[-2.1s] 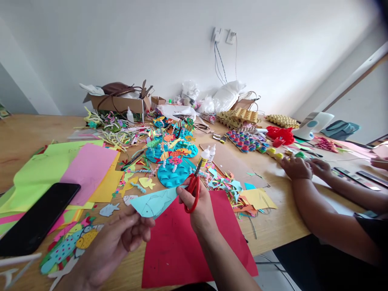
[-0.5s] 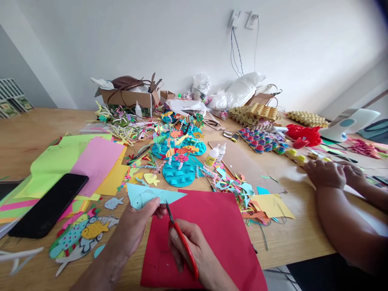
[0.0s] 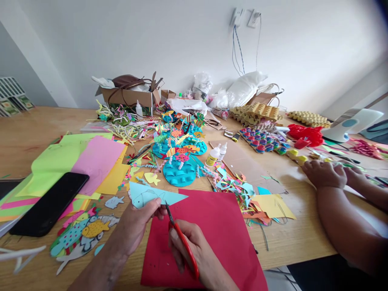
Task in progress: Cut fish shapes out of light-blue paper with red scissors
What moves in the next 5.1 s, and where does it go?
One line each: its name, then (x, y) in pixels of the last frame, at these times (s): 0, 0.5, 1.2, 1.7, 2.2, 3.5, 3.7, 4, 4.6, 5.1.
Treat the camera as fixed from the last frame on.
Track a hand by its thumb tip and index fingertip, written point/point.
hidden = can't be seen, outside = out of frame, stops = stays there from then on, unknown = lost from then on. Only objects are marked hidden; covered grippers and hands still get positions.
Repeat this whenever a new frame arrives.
red-handled scissors: (178, 231) (179, 233) (178, 233) (177, 235) (178, 237) (183, 241) (188, 231) (206, 207) (198, 221) (187, 233)
light-blue paper with fish drawing: (151, 196) (153, 196) (153, 196) (153, 197) (154, 199) (151, 211) (155, 202) (171, 211) (164, 210) (160, 214)
left hand: (164, 201)/(162, 204) (165, 201)/(163, 204) (164, 202)/(163, 206) (163, 206)/(163, 210) (164, 207)/(164, 212) (142, 205)/(151, 200) (149, 198)/(149, 197) (165, 212)/(161, 211) (172, 205)/(169, 211) (170, 205)/(168, 214)
right hand: (166, 227)/(177, 251) (169, 228)/(180, 252) (169, 231)/(181, 254) (169, 236)/(181, 255) (170, 234)/(186, 251) (172, 240)/(193, 251) (180, 230)/(190, 246) (188, 210)/(191, 209) (192, 216)/(188, 233) (183, 230)/(180, 250)

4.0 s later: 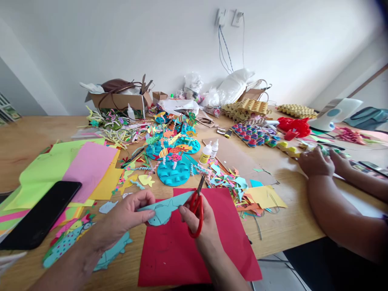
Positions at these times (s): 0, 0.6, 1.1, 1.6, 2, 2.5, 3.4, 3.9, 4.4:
red-handled scissors: (196, 204) (189, 217) (179, 230) (180, 232) stops
light-blue paper with fish drawing: (163, 210) (156, 210) (151, 214) (152, 217) (157, 221) (159, 222) (160, 220) (160, 220) (159, 225)
left hand: (156, 211)/(153, 211) (163, 204)/(161, 211) (160, 204)/(160, 213) (161, 207)/(160, 213) (167, 209)/(167, 217) (166, 208)/(162, 221) (169, 205)/(161, 218) (170, 206)/(163, 218) (171, 210)/(157, 221)
right hand: (179, 207)/(183, 206) (182, 212)/(181, 230) (174, 227)/(174, 247) (175, 230)/(173, 250) (173, 231)/(176, 251) (171, 229)/(178, 250) (171, 228)/(184, 248) stops

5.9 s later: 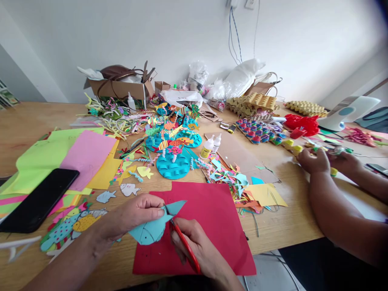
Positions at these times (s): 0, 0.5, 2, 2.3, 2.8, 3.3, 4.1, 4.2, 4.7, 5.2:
red-handled scissors: (180, 234) (182, 236) (182, 187) (182, 187) (174, 218) (173, 218) (176, 213) (176, 213) (178, 215) (178, 221)
light-blue paper with fish drawing: (153, 227) hidden (149, 185) (149, 185) (139, 181) (145, 183) (149, 183) stops
right hand: (171, 234)/(183, 248) (172, 231)/(186, 243) (165, 192)/(173, 187) (164, 194)/(172, 189) (164, 215)/(170, 231) (165, 214)/(167, 232) (171, 210)/(170, 227) (171, 209)/(170, 228) (171, 211)/(174, 232) (167, 216)/(177, 237)

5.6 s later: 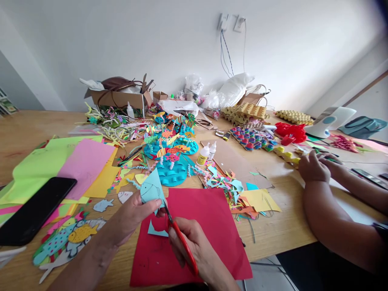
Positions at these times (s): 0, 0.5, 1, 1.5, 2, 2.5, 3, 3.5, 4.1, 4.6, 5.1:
light-blue paper with fish drawing: (152, 189) (152, 189) (154, 189) (156, 189) (158, 190) stops
left hand: (163, 201)/(160, 209) (161, 202)/(161, 207) (162, 202)/(162, 209) (163, 207)/(163, 213) (163, 206)/(163, 212) (161, 205)/(164, 210) (162, 205)/(163, 208) (161, 206)/(162, 210) (161, 204)/(159, 211) (161, 201)/(158, 211) (163, 193)/(161, 195)

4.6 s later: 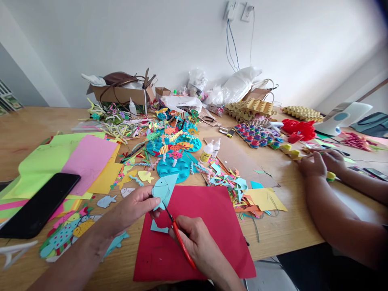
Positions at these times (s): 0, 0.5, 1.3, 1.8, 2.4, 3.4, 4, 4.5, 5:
red-handled scissors: (176, 230) (175, 229) (181, 227) (182, 226) (187, 228) (183, 227) (183, 229) (183, 231) (181, 233)
light-blue paper with fish drawing: (164, 190) (163, 188) (161, 194) (161, 193) (163, 196) (164, 197) (162, 197) (161, 198) (158, 200)
left hand: (164, 199)/(161, 209) (166, 190)/(164, 192) (171, 199)/(163, 202) (171, 197)/(162, 207) (173, 200)/(163, 210) (176, 202)/(170, 211) (173, 201)/(165, 214) (171, 203)/(163, 214) (168, 205)/(157, 215)
right hand: (168, 227)/(185, 241) (167, 230)/(179, 242) (176, 220)/(167, 236) (177, 218)/(169, 239) (180, 221)/(174, 240) (179, 221)/(173, 237) (176, 220)/(177, 239) (173, 222)/(183, 243) (171, 226)/(181, 249)

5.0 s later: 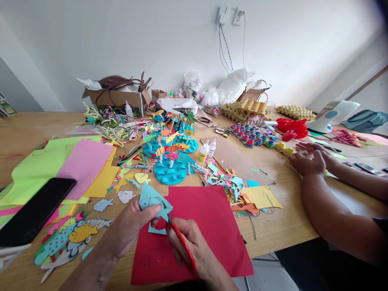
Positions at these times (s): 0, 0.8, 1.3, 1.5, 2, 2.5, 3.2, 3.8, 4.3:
light-blue paper with fish drawing: (153, 201) (153, 200) (153, 201) (156, 203) (160, 204) (162, 204) (161, 204) (158, 206) (159, 207)
right hand: (167, 226)/(177, 249) (165, 229)/(179, 248) (165, 230)/(177, 250) (170, 225)/(170, 246) (173, 224)/(165, 243) (174, 222)/(167, 242) (174, 221)/(173, 246) (173, 225)/(176, 248) (174, 226)/(177, 249)

